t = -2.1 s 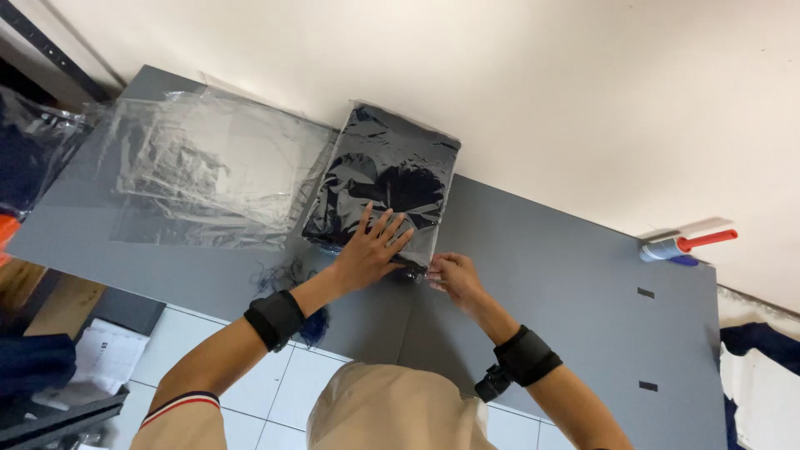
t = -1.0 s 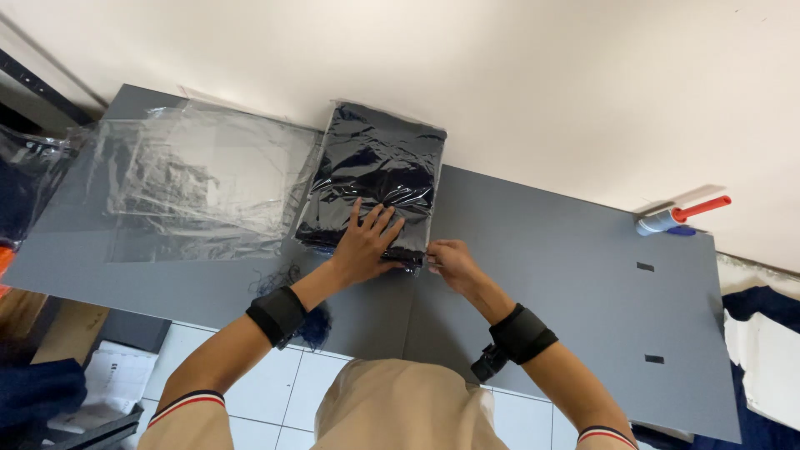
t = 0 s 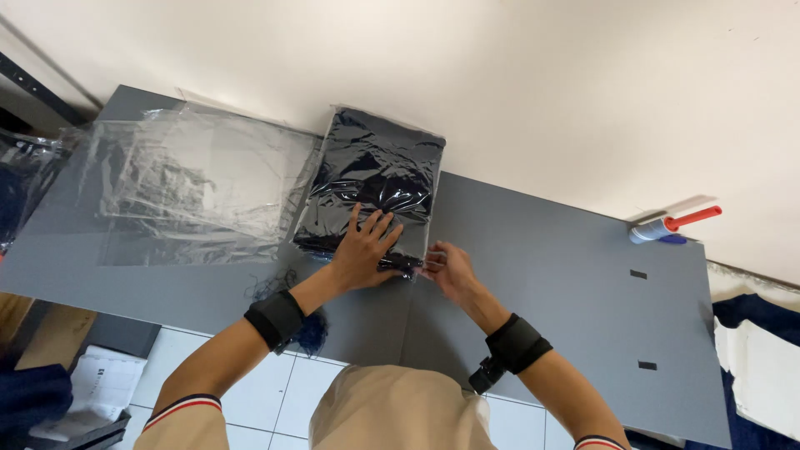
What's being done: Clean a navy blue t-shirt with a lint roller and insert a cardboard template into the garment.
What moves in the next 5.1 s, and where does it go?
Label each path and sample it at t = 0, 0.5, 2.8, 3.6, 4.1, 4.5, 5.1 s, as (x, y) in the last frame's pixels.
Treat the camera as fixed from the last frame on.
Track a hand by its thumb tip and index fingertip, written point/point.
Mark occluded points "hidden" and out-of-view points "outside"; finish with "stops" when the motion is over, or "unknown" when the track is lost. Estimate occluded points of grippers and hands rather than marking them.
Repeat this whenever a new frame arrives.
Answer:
white cardboard template: (762, 373) (762, 373) (651, 321) (339, 204) (353, 215) stops
clump of navy thread: (311, 333) (311, 333) (311, 333) (311, 333) (311, 333) (301, 277) (304, 264)
left hand: (396, 273)/(401, 227) (401, 286)/(397, 231) (458, 367)/(454, 368) (344, 394)/(341, 390) (335, 305)/(289, 272) (317, 279)/(304, 270) (298, 239)/(302, 264)
right hand: (440, 243)/(430, 248) (433, 258)/(425, 264) (594, 267)/(580, 255) (411, 165)/(407, 166) (433, 197)/(436, 195) (501, 265)/(496, 262) (369, 271)/(359, 275)

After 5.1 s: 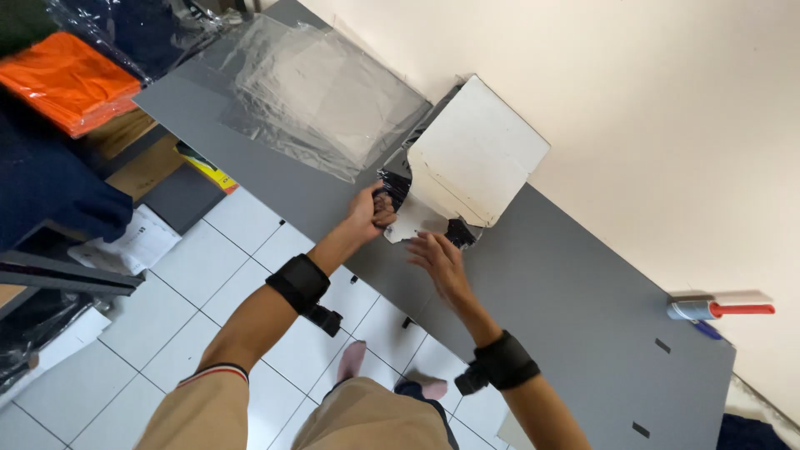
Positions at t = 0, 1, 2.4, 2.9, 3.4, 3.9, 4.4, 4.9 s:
clump of navy thread: (381, 200) hidden (397, 222) (388, 223) hidden hidden hidden hidden
left hand: (380, 181)/(372, 204) (392, 217)/(395, 191) (391, 227)/(405, 211) (395, 190)/(408, 210) (400, 192)/(404, 181) (402, 198)/(388, 174) (362, 184)/(406, 190) (375, 181)/(413, 188)
right hand: (432, 239)/(417, 239) (423, 197)/(422, 218) (397, 223)/(391, 218) (392, 225)/(384, 208) (423, 198)/(401, 196) (406, 203)/(380, 198) (377, 216)/(387, 180) (371, 213)/(389, 172)

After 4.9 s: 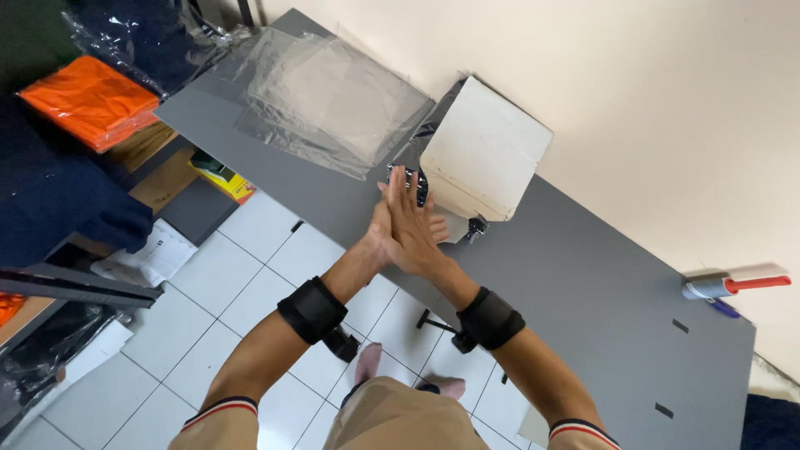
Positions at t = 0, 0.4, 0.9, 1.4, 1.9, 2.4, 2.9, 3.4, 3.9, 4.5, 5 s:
clump of navy thread: hidden hidden hidden (392, 227) (391, 231) (390, 235) (389, 240) (387, 236) (385, 226) (379, 240) (383, 245)
left hand: (384, 181)/(422, 186) (402, 195)/(431, 195) (405, 213)/(409, 229) (398, 218)/(394, 203) (409, 210)/(433, 214) (392, 196)/(418, 201) (384, 201)/(435, 230) (365, 194)/(420, 231) (363, 185)/(392, 183) (364, 194)/(410, 212) (363, 199)/(404, 223)
right hand: (382, 214)/(397, 172) (384, 223)/(405, 173) (391, 244)/(398, 201) (400, 236)/(400, 221) (398, 239)/(393, 233) (392, 237)/(390, 230) (396, 247)/(389, 241) (390, 242)/(394, 235) (388, 229)/(385, 223) (383, 249)/(380, 242) (378, 254)/(382, 251)

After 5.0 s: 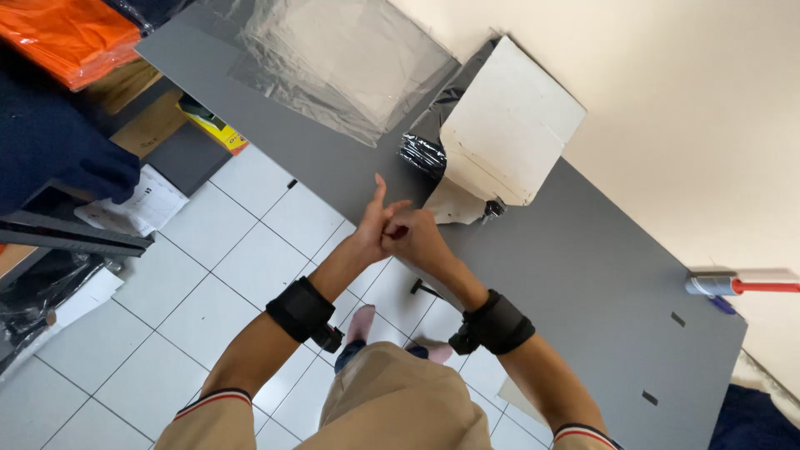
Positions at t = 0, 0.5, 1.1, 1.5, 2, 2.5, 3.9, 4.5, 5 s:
clump of navy thread: (395, 233) (365, 199) (327, 156) stops
navy long-sleeve t-shirt: (760, 420) (760, 420) (760, 420) (760, 420) (760, 420) outside outside outside outside
left hand: (373, 177)/(414, 202) (382, 190)/(379, 209) (360, 231)/(349, 238) (456, 323)/(442, 315) outside outside outside outside (593, 353)/(587, 346)
right hand: (388, 238)/(392, 236) (393, 214)/(394, 216) (447, 216)/(447, 202) (605, 369)/(605, 364) outside outside outside unknown

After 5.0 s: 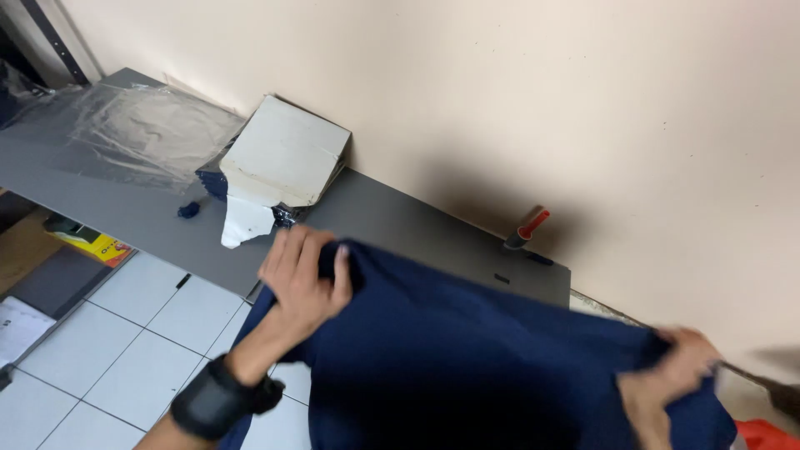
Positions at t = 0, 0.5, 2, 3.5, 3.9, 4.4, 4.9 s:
navy long-sleeve t-shirt: (481, 369) (401, 309) (388, 297) (403, 301) (396, 283) stops
lint roller with red handle: (524, 233) (524, 233) (524, 233) (538, 247) (530, 279) (441, 329) (566, 337)
left hand: (339, 248)/(329, 241) (354, 291)/(339, 260) (373, 307)/(366, 265) (398, 317)/(386, 274) (408, 298)/(390, 266) (412, 315)/(388, 264) (409, 316)/(384, 265)
right hand: (604, 354)/(645, 318) (428, 357)/(445, 328) (585, 334)/(594, 333) (531, 246)/(558, 242) (531, 295)/(537, 298) (447, 350)/(451, 344) (560, 357)/(565, 362)

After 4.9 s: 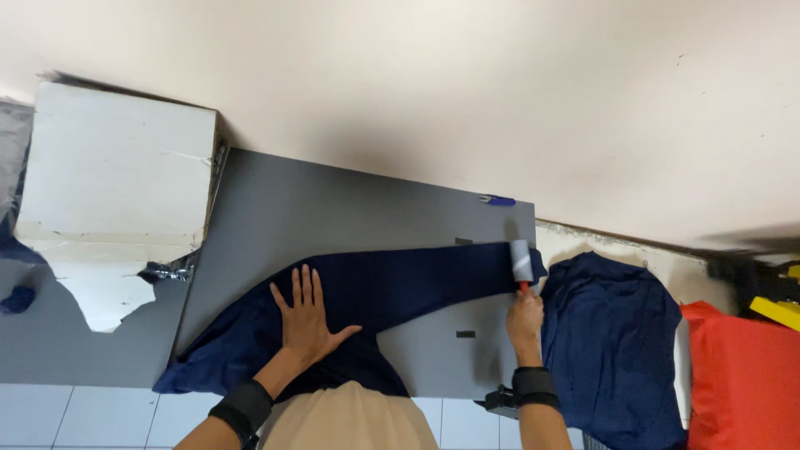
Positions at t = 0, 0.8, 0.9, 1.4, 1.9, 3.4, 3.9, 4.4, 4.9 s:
lint roller with red handle: (522, 278) (521, 277) (506, 272) (450, 290) (495, 269) (391, 250) (492, 250) (423, 303) (525, 282)
right hand: (517, 292)/(522, 294) (516, 289)/(521, 296) (502, 291)/(504, 296) (455, 314)/(457, 311) (492, 292)/(494, 294) (398, 269)/(401, 264) (491, 274)/(493, 269) (438, 320)/(437, 315) (518, 303)/(519, 301)

